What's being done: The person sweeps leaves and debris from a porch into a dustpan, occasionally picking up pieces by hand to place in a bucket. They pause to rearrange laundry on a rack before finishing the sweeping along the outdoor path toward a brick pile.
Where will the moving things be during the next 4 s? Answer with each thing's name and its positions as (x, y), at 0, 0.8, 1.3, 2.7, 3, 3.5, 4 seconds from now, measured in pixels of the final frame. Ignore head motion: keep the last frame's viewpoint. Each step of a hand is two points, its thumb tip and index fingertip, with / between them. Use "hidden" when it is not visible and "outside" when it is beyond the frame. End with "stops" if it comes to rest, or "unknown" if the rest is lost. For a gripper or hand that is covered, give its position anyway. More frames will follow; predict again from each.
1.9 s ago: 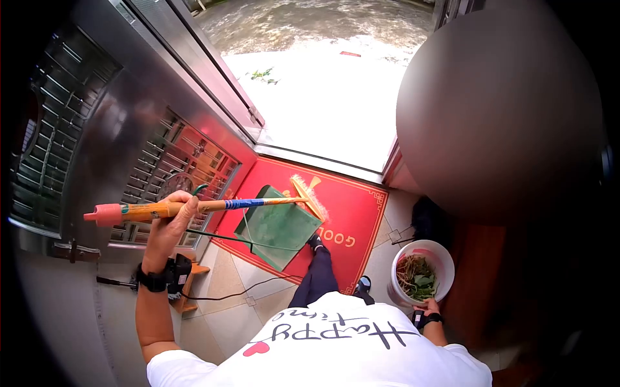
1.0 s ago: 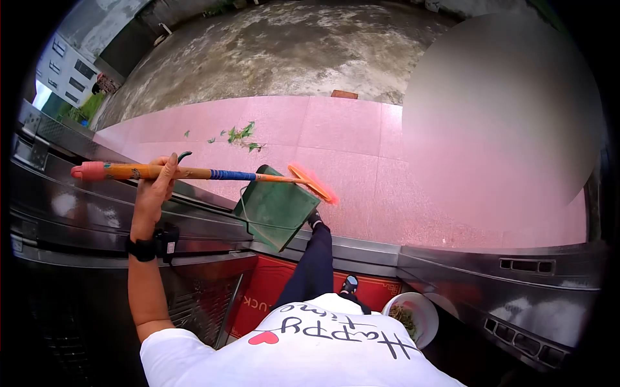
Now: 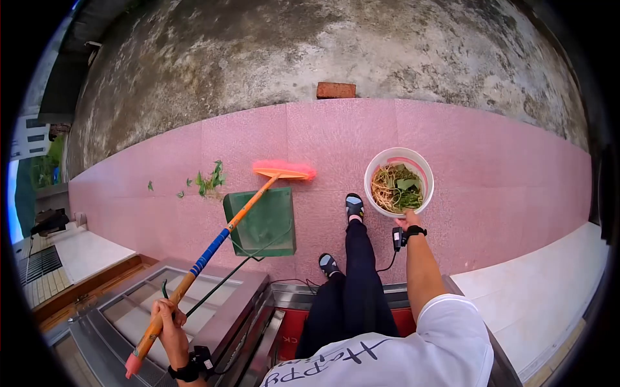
broom with pink bristles: (213, 250) (179, 215) (137, 288) (65, 167) (78, 165) (86, 169) (93, 166)
green long-handled dustpan: (261, 223) (211, 181) (126, 282) (127, 270) (137, 266) (125, 231) (147, 196)
white bucket of plant scraps: (398, 183) (348, 145) stops
left hand: (158, 303)/(168, 309) (141, 264)/(150, 274) (134, 287)/(141, 283) (126, 300)/(128, 303) (139, 304)/(142, 304) (126, 292)/(135, 300) (156, 250)/(158, 244)
right hand: (404, 211)/(404, 208) (253, 196)/(249, 210) (112, 293)/(129, 322) (72, 148)/(73, 144) (91, 143)/(91, 139) (97, 159)/(97, 156) (106, 138)/(105, 133)

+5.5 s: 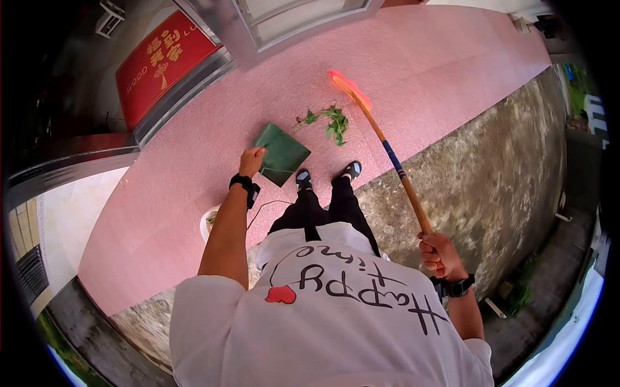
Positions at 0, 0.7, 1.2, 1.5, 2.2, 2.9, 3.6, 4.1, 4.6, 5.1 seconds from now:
broom with pink bristles: (392, 157) (333, 195) (337, 171) (323, 189) (333, 205) (316, 187) (331, 154) (319, 158) (263, 179) (234, 185)
green long-handled dustpan: (281, 155) (271, 168) (268, 171) (266, 170) (265, 176) (257, 180) (238, 216) (218, 266) (198, 283) (193, 269)
bunch of green leafy stems: (332, 123) (280, 146) (282, 146) (280, 147) (272, 155) (268, 160) (258, 186) (231, 235) (220, 255) (218, 247)
left hand: (263, 150)/(265, 150) (268, 159)/(267, 160) (268, 166)/(267, 168) (266, 165)/(266, 167) (265, 170)/(264, 171) (258, 178)/(259, 179) (216, 234)/(216, 231) (169, 311)/(170, 305) (166, 295)/(168, 292) (135, 238)/(136, 236)
right hand: (426, 239)/(423, 240) (409, 269)/(405, 274) (401, 250)/(404, 255) (390, 258)/(396, 262) (406, 270)/(408, 273) (387, 252)/(394, 254) (428, 209)/(424, 212) (404, 187)/(409, 187) (352, 215)/(357, 216) (310, 213)/(312, 213)

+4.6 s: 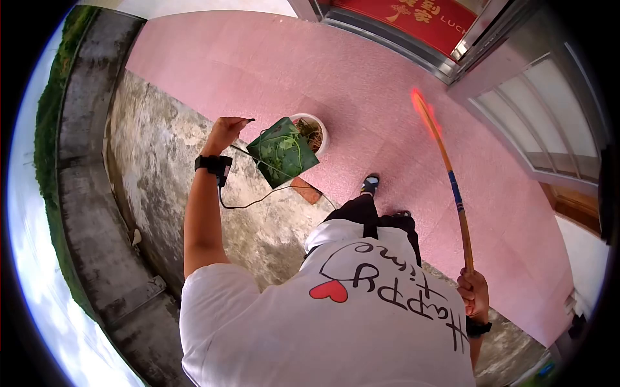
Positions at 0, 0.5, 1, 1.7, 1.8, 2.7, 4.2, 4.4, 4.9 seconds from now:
broom with pink bristles: (455, 190) (434, 162) (442, 129) (427, 123) (432, 129) (458, 170) (407, 208) (401, 216) (407, 200)
green long-handled dustpan: (283, 153) (284, 137) (300, 121) (285, 115) (289, 120) (317, 148) (278, 169) (278, 171) (272, 172)
bunch of green leafy stems: (281, 150) (286, 146) (292, 144) (299, 135) (299, 135) (306, 137) stops
left hand: (245, 121)/(248, 122) (281, 58)/(282, 58) (314, 42)/(312, 42) (301, 55)/(297, 57) (310, 58)/(305, 60) (337, 66)/(325, 66) (255, 82)/(254, 86) (253, 82)/(252, 85) (243, 96)/(244, 99)
right hand: (468, 272)/(468, 276) (467, 246)/(465, 247) (488, 206)/(486, 206) (474, 201)/(474, 202) (480, 208)/(480, 208) (482, 258)/(482, 253) (471, 286)/(473, 279) (469, 294)/(469, 287) (470, 283)/(469, 274)

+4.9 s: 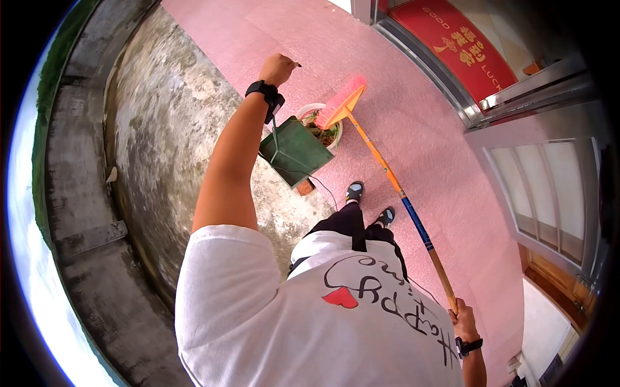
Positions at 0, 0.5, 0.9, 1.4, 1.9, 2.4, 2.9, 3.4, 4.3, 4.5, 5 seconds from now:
broom with pink bristles: (416, 222) (434, 222) (454, 182) (418, 155) (334, 65) (275, 40) (186, 67) (168, 72) (162, 89) (144, 110) (155, 112)
green long-handled dustpan: (295, 152) (302, 167) (312, 204) (292, 238) (235, 227) (216, 225) (195, 203) (158, 177) (166, 99) (171, 94) (179, 105)
left hand: (297, 64)/(294, 67) (236, 136)/(239, 136) (223, 204)/(228, 202) (219, 238)/(224, 237) (195, 268)/(204, 268) (175, 275)/(185, 275) (158, 252)/(165, 255) (149, 190)/(154, 192) (164, 98)/(166, 99) (168, 90)/(171, 90) (175, 94)/(177, 96)
right hand: (452, 313)/(454, 305) (459, 312)/(462, 308) (466, 251)/(468, 255) (452, 215)/(454, 215) (357, 92)/(365, 94) (271, 55)/(277, 55) (194, 82)/(197, 81) (173, 85)/(175, 84) (148, 126)/(148, 127) (120, 144)/(120, 145) (136, 155)/(137, 157)

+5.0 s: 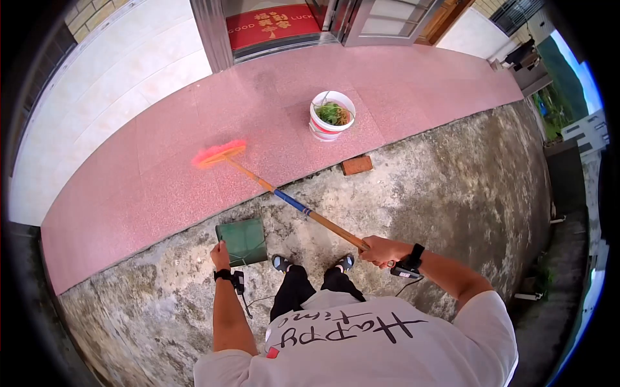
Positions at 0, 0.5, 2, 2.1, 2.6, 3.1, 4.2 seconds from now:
broom with pink bristles: (291, 201) (424, 252) (480, 108) (472, 97) (450, 70) (492, 108) (515, 139)
green long-handled dustpan: (242, 242) (313, 235) (452, 127) (450, 124) (458, 118) (470, 130) (474, 130)
left hand: (221, 242)/(225, 243) (282, 225)/(285, 229) (443, 121)/(445, 126) (443, 119)/(442, 123) (462, 123)/(459, 125) (467, 127)/(465, 130) (469, 124)/(468, 124)
right hand: (364, 260)/(368, 259) (467, 305)/(471, 305) (498, 141)/(500, 142) (491, 128)/(493, 129) (466, 87)/(464, 87) (514, 124)/(510, 120) (538, 154)/(534, 153)

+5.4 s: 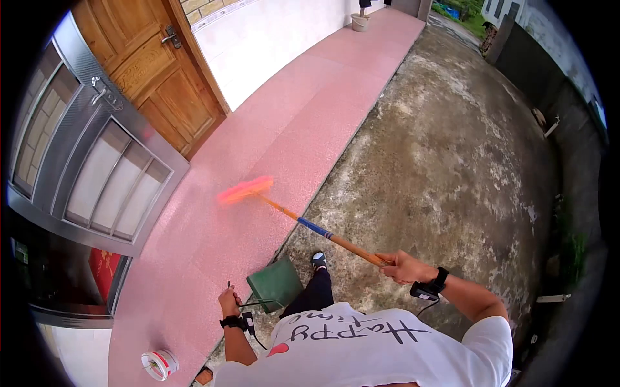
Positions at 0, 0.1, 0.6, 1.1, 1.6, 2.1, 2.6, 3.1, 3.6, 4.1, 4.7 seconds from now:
broom with pink bristles: (314, 227) (313, 188) (352, 155) (393, 91) (387, 60) (402, 51) (420, 34) (417, 37) (428, 28) (433, 24) (422, 18)
green long-handled dustpan: (276, 284) (278, 268) (298, 196) (334, 148) (349, 108) (357, 95) (370, 88) (390, 72) (397, 63) (405, 51) (407, 39)
left hand: (230, 288)/(235, 287) (236, 269)/(240, 269) (272, 190)/(277, 192) (303, 137)/(304, 142) (327, 99)/(327, 101) (336, 84)/(335, 85) (345, 71)/(345, 75) (367, 56)/(368, 58) (378, 49)/(378, 50) (390, 39)/(390, 39) (394, 31)/(395, 33)
right hand: (383, 272)/(374, 260) (364, 232)/(359, 220) (413, 184)/(404, 180) (442, 115)/(435, 116) (406, 78)/(406, 80) (437, 60)/(432, 65) (438, 51)/(436, 52) (426, 49)/(428, 50) (446, 38)/(444, 40) (443, 35)/(442, 35) (430, 26)/(430, 27)

